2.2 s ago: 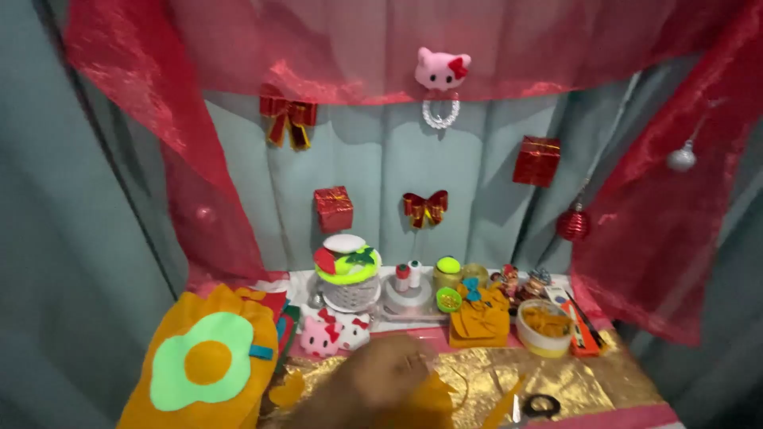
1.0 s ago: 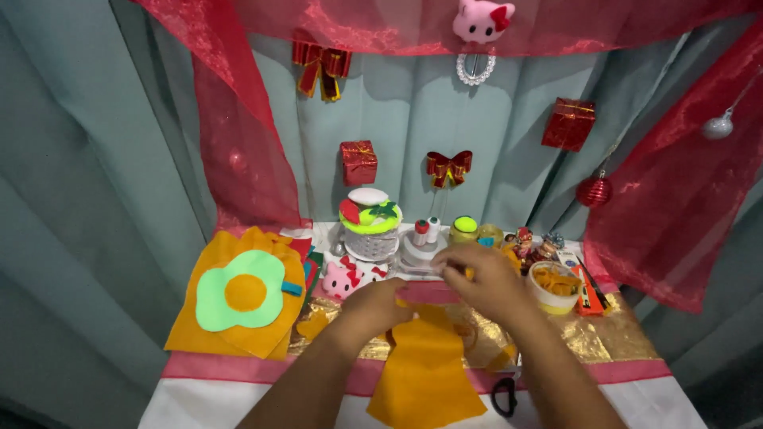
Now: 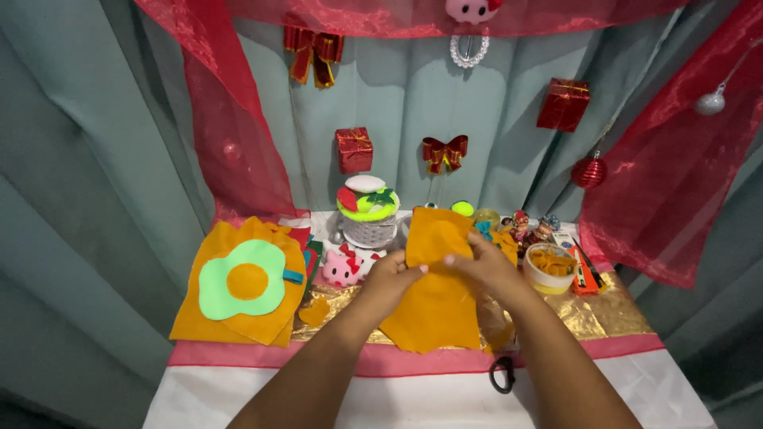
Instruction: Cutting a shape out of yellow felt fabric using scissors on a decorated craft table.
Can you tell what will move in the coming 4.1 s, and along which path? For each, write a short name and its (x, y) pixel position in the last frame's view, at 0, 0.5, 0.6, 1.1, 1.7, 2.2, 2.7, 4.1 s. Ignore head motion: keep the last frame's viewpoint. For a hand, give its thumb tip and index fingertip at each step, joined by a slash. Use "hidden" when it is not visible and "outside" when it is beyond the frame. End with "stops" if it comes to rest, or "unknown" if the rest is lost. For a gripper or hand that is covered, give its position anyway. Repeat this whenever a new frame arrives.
yellow felt sheet: (434, 284) (431, 283) (429, 282) (403, 260) (422, 284) (415, 281) stops
black-handled scissors: (503, 369) (503, 369) (503, 369) (503, 369) (503, 369) (503, 369) (512, 360) (452, 254)
left hand: (430, 269)/(431, 261) (423, 262)/(425, 254) (414, 261)/(415, 253) (381, 227)/(382, 232) (410, 250)/(410, 251) (409, 252)/(411, 250) (404, 245)/(412, 240) (416, 255)/(416, 247)
right hand: (443, 261)/(443, 241) (447, 246)/(456, 267) (454, 245)/(462, 267) (482, 232)/(478, 258) (563, 216)/(556, 210) (582, 219)/(572, 224) (504, 367)/(519, 330) (449, 262)/(468, 227)

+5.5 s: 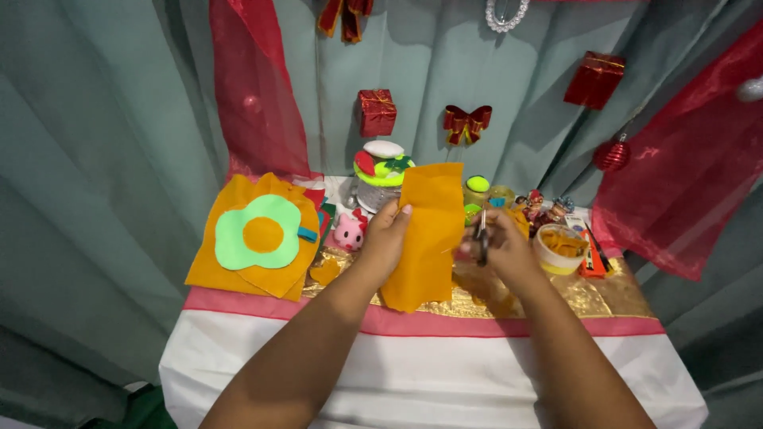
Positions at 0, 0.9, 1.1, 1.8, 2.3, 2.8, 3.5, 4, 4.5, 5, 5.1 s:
yellow felt sheet: (427, 237) (429, 238) (432, 240) (432, 247) (427, 294) (432, 260) (491, 248) (462, 262) (456, 247) stops
black-handled scissors: (482, 232) (510, 228) (495, 231) (585, 224) (611, 229) (556, 224) (543, 220) (498, 253) (519, 241) (507, 237) (506, 238)
left hand: (407, 209)/(419, 199) (407, 208)/(419, 194) (406, 209)/(418, 197) (422, 217)/(426, 202) (422, 270)/(433, 223) (422, 259)/(440, 212) (412, 233)/(435, 219) (472, 280)/(462, 222) (444, 245)/(448, 238) (456, 251)/(429, 207) (451, 249)/(413, 191)
right hand: (461, 254)/(479, 220) (484, 234)/(501, 211) (468, 246)/(488, 215) (567, 231)/(583, 213) (599, 238)/(610, 231) (547, 235)/(548, 212) (510, 231)/(535, 215) (484, 257)/(487, 247) (490, 235)/(518, 216) (476, 239)/(494, 219) (474, 244)/(495, 220)

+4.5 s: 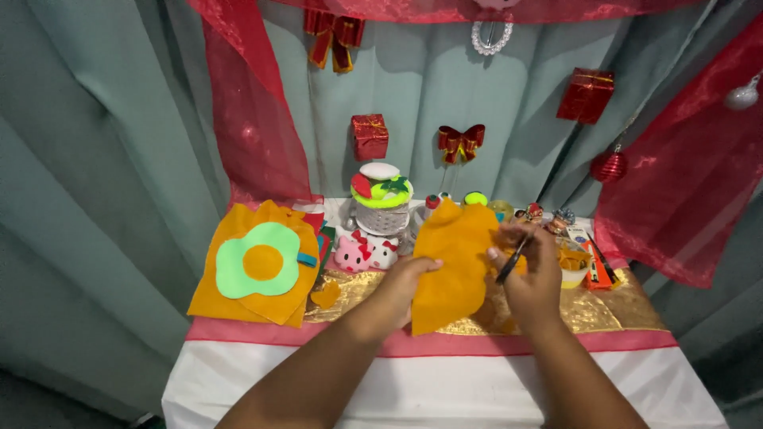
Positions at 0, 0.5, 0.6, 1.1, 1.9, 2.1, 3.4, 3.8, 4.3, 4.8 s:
yellow felt sheet: (454, 265) (458, 272) (455, 267) (459, 262) (446, 250) (449, 249) (443, 262) (425, 230) (427, 233) (429, 235)
black-handled scissors: (514, 257) (503, 253) (502, 254) (512, 250) (491, 278) (494, 283) (489, 279) (495, 293) (479, 321) (481, 320)
left hand: (443, 263)/(447, 255) (453, 269)/(425, 225) (448, 267)/(409, 210) (442, 269)/(455, 230) (436, 263)/(440, 219) (444, 268)/(439, 218) (445, 268)/(443, 220) (432, 250)/(419, 196) stops
right hand: (487, 251)/(514, 231) (474, 255)/(492, 235) (473, 260)/(492, 236) (478, 263)/(495, 231) (476, 281)/(488, 265) (479, 286)/(492, 267) (464, 286)/(480, 267) (470, 303)/(483, 275) (456, 334)/(465, 320) (459, 329)/(467, 314)

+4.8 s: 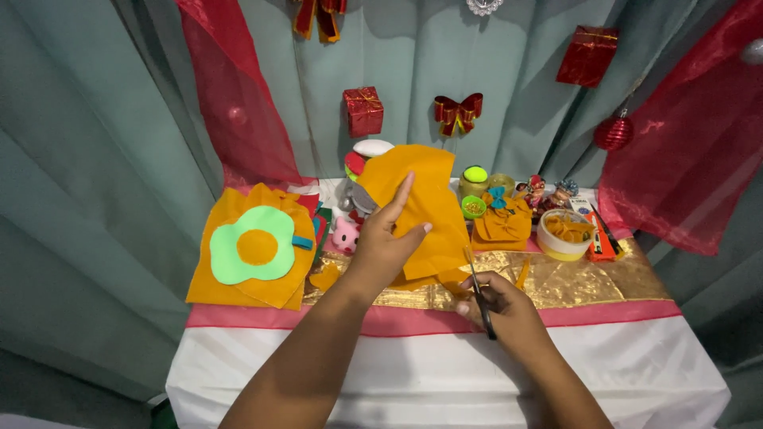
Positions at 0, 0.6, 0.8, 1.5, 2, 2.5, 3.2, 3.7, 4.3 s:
yellow felt sheet: (422, 213) (420, 214) (420, 214) (426, 218) (432, 220) (434, 223) (438, 226) stops
black-handled scissors: (479, 297) (479, 294) (481, 293) (483, 291) (486, 295) (484, 283) (484, 279) (485, 274) (484, 270)
left hand: (426, 225)/(409, 170) (425, 225)/(409, 171) (425, 224)/(408, 169) (433, 231)/(418, 174) (437, 238)/(421, 178) (439, 242)/(422, 181) (442, 244)/(429, 181) (446, 249)/(437, 187) (444, 248)/(437, 186)
right hand: (457, 307)/(465, 292) (459, 306)/(467, 291) (460, 307)/(469, 293) (460, 303)/(472, 287) (461, 307)/(477, 268) (460, 300)/(480, 258) (460, 293)/(479, 250) (460, 289)/(482, 246) (460, 282)/(480, 249)

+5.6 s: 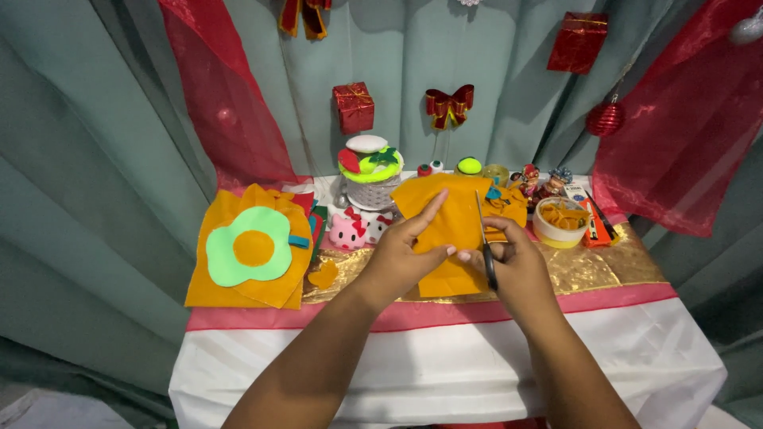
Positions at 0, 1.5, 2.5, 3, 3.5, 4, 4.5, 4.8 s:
yellow felt sheet: (448, 232) (446, 241) (443, 241) (444, 240) (446, 243) (454, 243) (460, 247) (461, 249)
black-handled scissors: (485, 244) (494, 255) (487, 269) (485, 266) (488, 266) (492, 257) (494, 253) (498, 243)
left hand: (451, 253)/(447, 191) (405, 219)/(418, 181) (435, 240)/(429, 182) (435, 239)/(430, 180) (440, 247)/(437, 186) (441, 251)/(442, 190) (448, 257)/(450, 196) (450, 264)/(455, 203)
right hand: (458, 255)/(475, 224) (468, 275)/(476, 228) (459, 277)/(463, 249) (459, 279)/(465, 253) (466, 279)/(477, 254) (470, 271)/(485, 252) (462, 261)/(479, 256) (464, 249)/(480, 242)

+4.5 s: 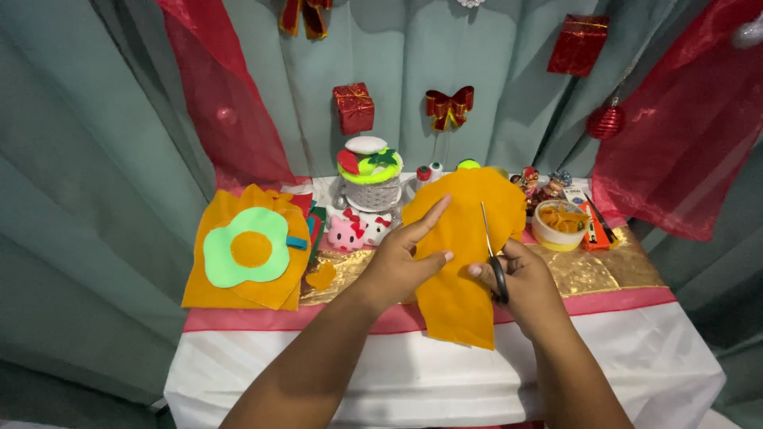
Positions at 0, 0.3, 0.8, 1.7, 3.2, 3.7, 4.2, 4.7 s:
yellow felt sheet: (458, 250) (459, 253) (460, 252) (458, 258) (420, 243) (420, 250) (415, 247) (344, 277)
black-handled scissors: (492, 256) (496, 247) (496, 245) (497, 233) (572, 284) (566, 276) (495, 249) (484, 228)
small yellow felt offcut: hidden hidden hidden (518, 216) (573, 263) (565, 261) (501, 240) (493, 215)
left hand: (446, 260)/(448, 199) (448, 268)/(454, 206) (450, 268)/(456, 207) (452, 273)/(463, 213) (411, 227)/(377, 160) (413, 233)/(408, 175) (411, 224)/(397, 169) (376, 212)/(385, 173)
right hand: (460, 265)/(477, 260) (462, 252)/(478, 245) (460, 247)/(476, 239) (459, 229)/(480, 229) (570, 294)/(579, 240) (565, 289)/(550, 251) (487, 266)/(470, 225) (470, 239)/(470, 199)

